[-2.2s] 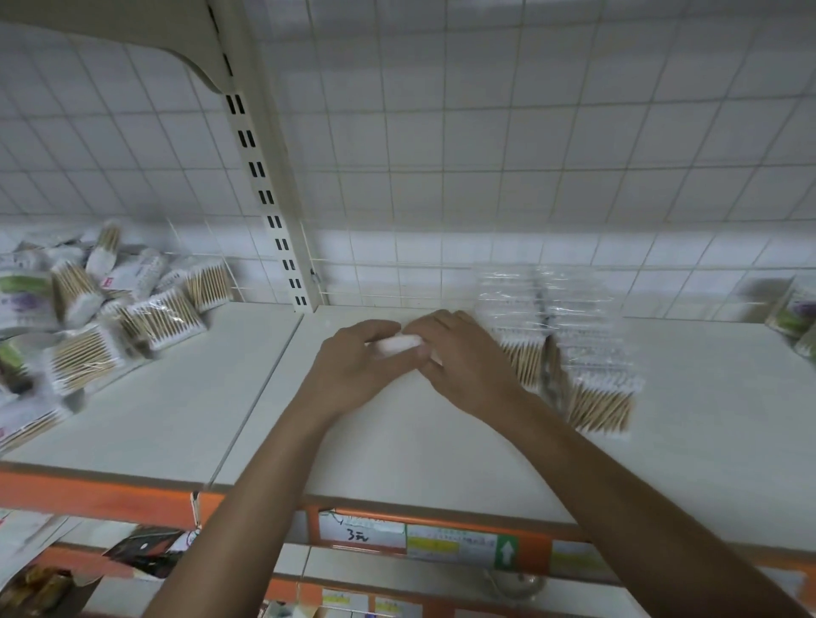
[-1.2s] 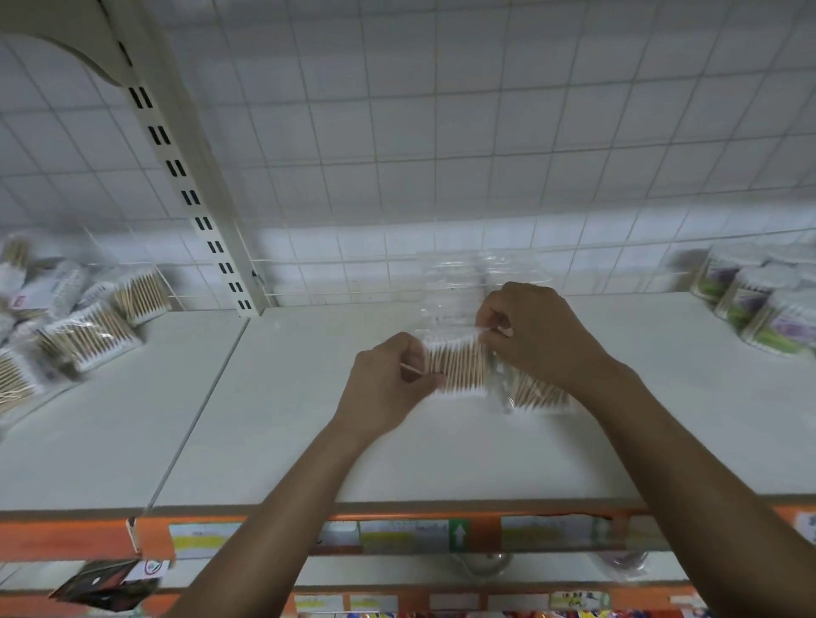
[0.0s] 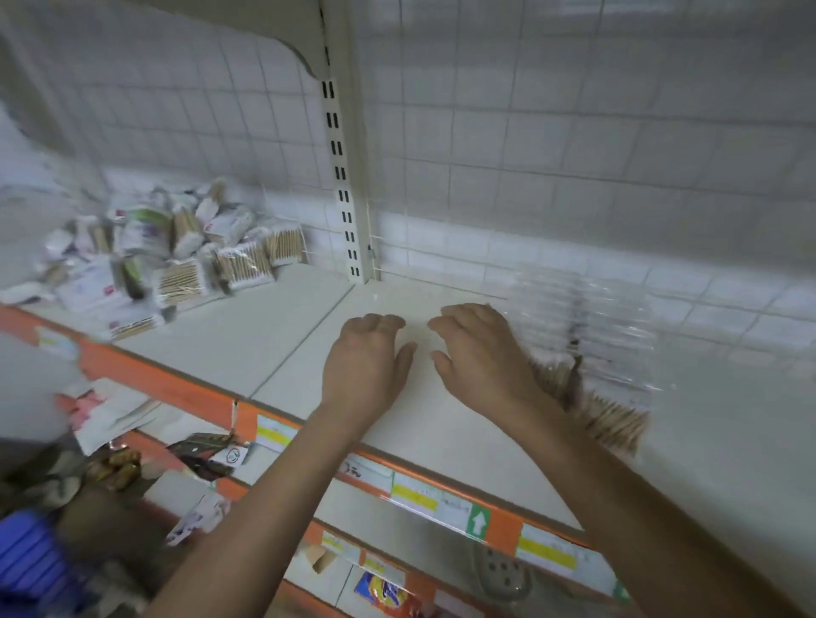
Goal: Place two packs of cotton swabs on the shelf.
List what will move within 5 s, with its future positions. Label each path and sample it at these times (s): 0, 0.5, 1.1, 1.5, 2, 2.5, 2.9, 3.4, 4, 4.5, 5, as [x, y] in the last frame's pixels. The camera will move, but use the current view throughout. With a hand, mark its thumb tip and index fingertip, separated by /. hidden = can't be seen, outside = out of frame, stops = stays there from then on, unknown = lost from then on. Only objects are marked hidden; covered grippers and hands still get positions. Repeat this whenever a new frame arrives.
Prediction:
clear bag of cotton swabs: [210, 201] [210, 201] [210, 201] [210, 201] [205, 192] [299, 220] [401, 266] [439, 296] [467, 330] [522, 369] [528, 392]
cotton swab tub with green and purple label: [148, 232] [148, 232] [148, 232] [153, 224] [159, 214] [267, 242] [364, 286] [398, 316] [390, 316] stops
left hand: [410, 343]/[398, 321] [254, 317]/[240, 291] [199, 289]/[179, 261] [176, 248]/[136, 223] [158, 229]/[132, 207] [266, 253]/[241, 220] [361, 294]/[343, 249] [408, 332]/[377, 264] [462, 339]/[466, 295] [509, 363]/[492, 359] [514, 387]/[499, 365]
right hand: [441, 365]/[437, 335] [280, 321]/[279, 294] [213, 258]/[227, 244] [193, 220]/[207, 192] [194, 209]/[200, 189] [298, 229]/[303, 194] [397, 272]/[423, 235] [457, 282]/[469, 258] [500, 291]/[486, 288] [565, 357]/[563, 325] [621, 404]/[613, 356]

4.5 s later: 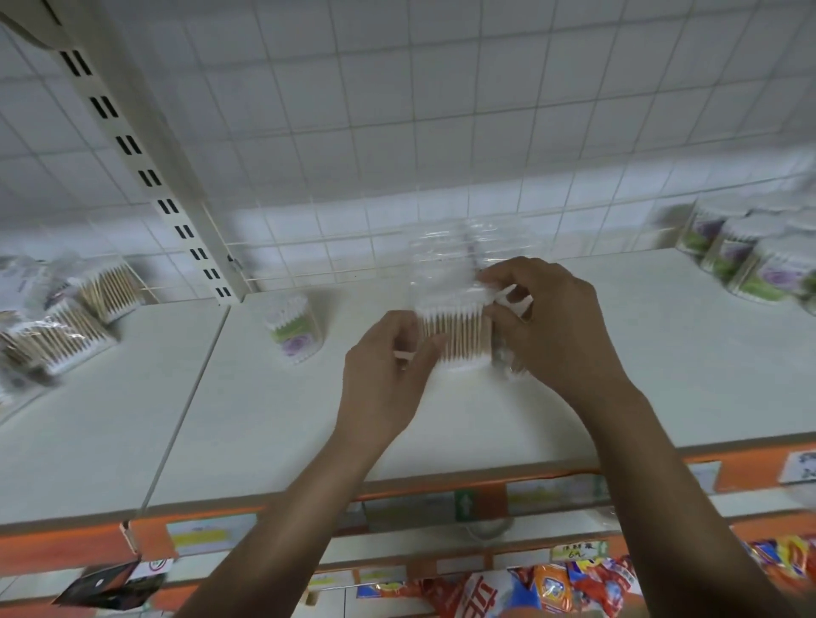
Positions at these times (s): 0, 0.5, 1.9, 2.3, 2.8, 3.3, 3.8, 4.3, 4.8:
clear bag of cotton swabs: [455, 335] [466, 354] stops
cotton swab tub with green and purple label: [294, 329] [294, 329] [325, 263] [521, 315] [665, 345] [805, 321] outside outside outside
left hand: [441, 334]/[424, 336] [452, 354]/[430, 338] [322, 259]/[288, 248] [519, 299]/[487, 278] [700, 374]/[630, 308] outside/[763, 305] outside/[785, 289] outside/[781, 281] outside/[770, 266]
right hand: [491, 307]/[479, 277] [548, 331]/[527, 289] [366, 308]/[389, 242] [562, 296]/[559, 256] [725, 338]/[713, 300] outside outside outside outside

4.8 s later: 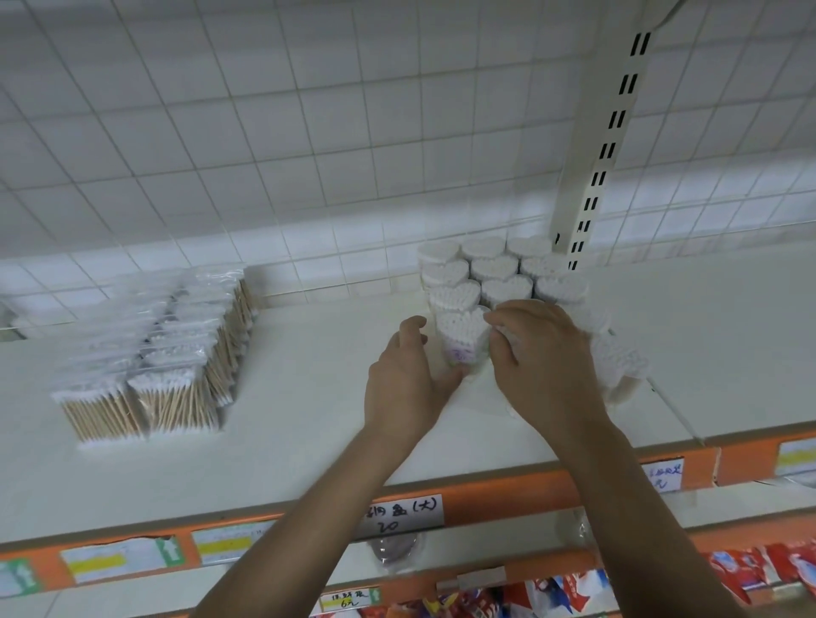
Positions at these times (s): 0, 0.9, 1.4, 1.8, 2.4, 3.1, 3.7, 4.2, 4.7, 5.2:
left hand: [464, 363]/[422, 315] outside outside outside outside outside outside [79, 332]/[73, 325] [95, 329]/[98, 327] [46, 329]/[49, 310]
right hand: [501, 332]/[493, 323] outside outside outside outside outside outside [89, 285]/[93, 274] [112, 281]/[114, 275] [3, 301]/[14, 287]

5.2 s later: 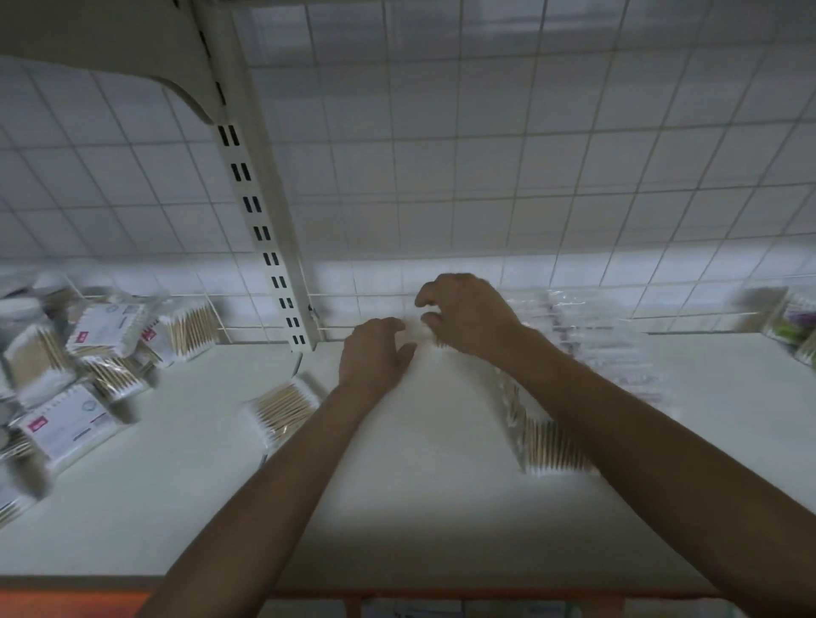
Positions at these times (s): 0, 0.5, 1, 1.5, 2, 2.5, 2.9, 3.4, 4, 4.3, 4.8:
clear bag of cotton swabs: [283, 410] [311, 392] [315, 371] [356, 345] [439, 333] [453, 340] stops
clear bag of cotton swabs: [191, 329] [191, 329] [191, 329] [191, 329] [191, 329] [191, 329] [191, 329] [191, 329] [191, 329] [172, 332] [191, 350]
clear bag of cotton swabs: [107, 329] [107, 329] [107, 329] [107, 329] [107, 329] [107, 329] [107, 329] [107, 329] [107, 329] [117, 324] [150, 326]
left hand: [411, 336]/[398, 316] [323, 393]/[289, 385] [303, 348]/[280, 346] [350, 372]/[340, 371] [423, 350]/[411, 353] [440, 355]/[431, 357] [443, 353]/[437, 348] [382, 330]/[380, 325] [144, 373]/[133, 334] [119, 354]/[97, 322] [119, 373]/[120, 336]
right hand: [423, 308]/[415, 293] [311, 412]/[314, 378] [319, 382]/[349, 339] [372, 332]/[374, 322] [469, 305]/[442, 297] [481, 306]/[458, 300] [482, 306]/[462, 301] [393, 320]/[383, 311] [198, 366]/[193, 341] [172, 350]/[150, 295] [172, 346]/[178, 338]

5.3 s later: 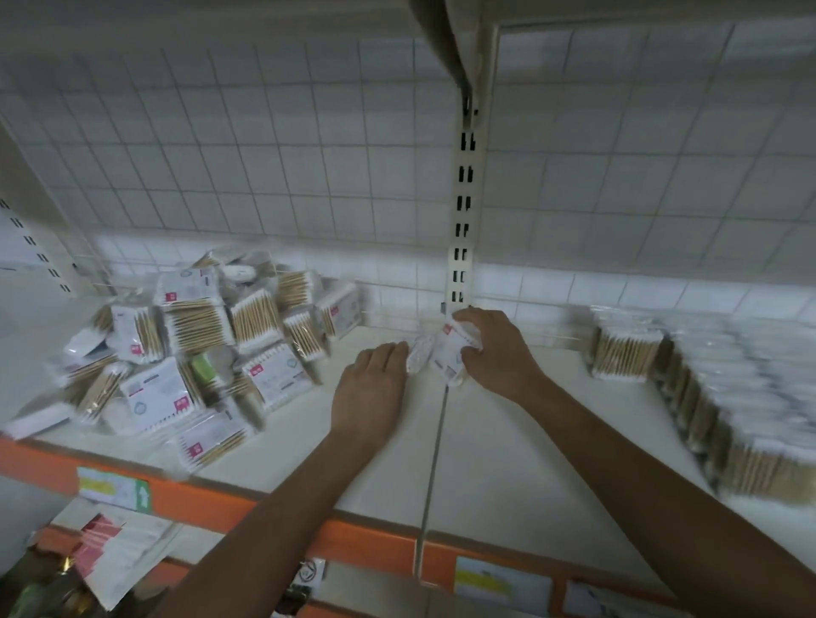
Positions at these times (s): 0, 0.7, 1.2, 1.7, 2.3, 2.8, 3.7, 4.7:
clear bag of cotton swabs: [450, 350] [583, 339] [613, 346] [635, 359] [637, 367] [647, 363] [647, 363] hidden
clear bag of cotton swabs: [416, 356] [514, 387] [482, 383] [482, 383] [482, 383] [494, 374] [517, 357] [631, 375]
left hand: [388, 397]/[395, 360] [506, 397]/[510, 351] [593, 354]/[577, 348] [614, 371]/[603, 369] [617, 376]/[603, 369] [528, 356]/[517, 338] [516, 377]/[508, 356] [624, 393]/[612, 377]
right hand: [470, 349]/[454, 312] [601, 334]/[586, 311] [631, 335]/[628, 303] [671, 334]/[656, 324] [662, 336]/[657, 329] [560, 350]/[551, 336] [534, 355]/[537, 351] [669, 350]/[661, 335]

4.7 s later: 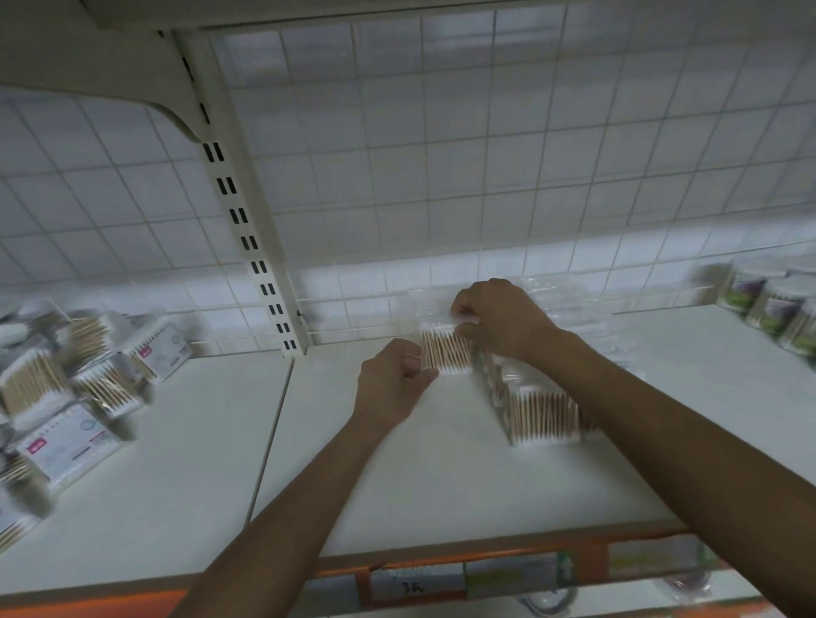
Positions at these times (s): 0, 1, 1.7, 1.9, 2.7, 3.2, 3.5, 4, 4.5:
clear bag of cotton swabs: [68, 445] [68, 445] [68, 445] [84, 436] [144, 401] [268, 378] [336, 383] [393, 383] [401, 382]
clear bag of cotton swabs: [36, 385] [36, 385] [36, 385] [36, 385] [46, 372] [190, 378] [270, 386] [314, 394] [314, 394]
left hand: [433, 369]/[422, 356] [416, 354]/[409, 352] [158, 422]/[133, 393] [74, 430]/[51, 405] [64, 403]/[57, 368] [166, 414]/[191, 363] [254, 412]/[279, 365] [369, 393]/[378, 378] [394, 389]/[393, 369]
right hand: [457, 321]/[453, 308] [427, 312]/[425, 295] [183, 418]/[180, 394] [109, 438]/[115, 413] [133, 406]/[156, 381] [265, 384]/[281, 363] [334, 386]/[347, 369] [388, 389]/[406, 383] [428, 367]/[416, 338]

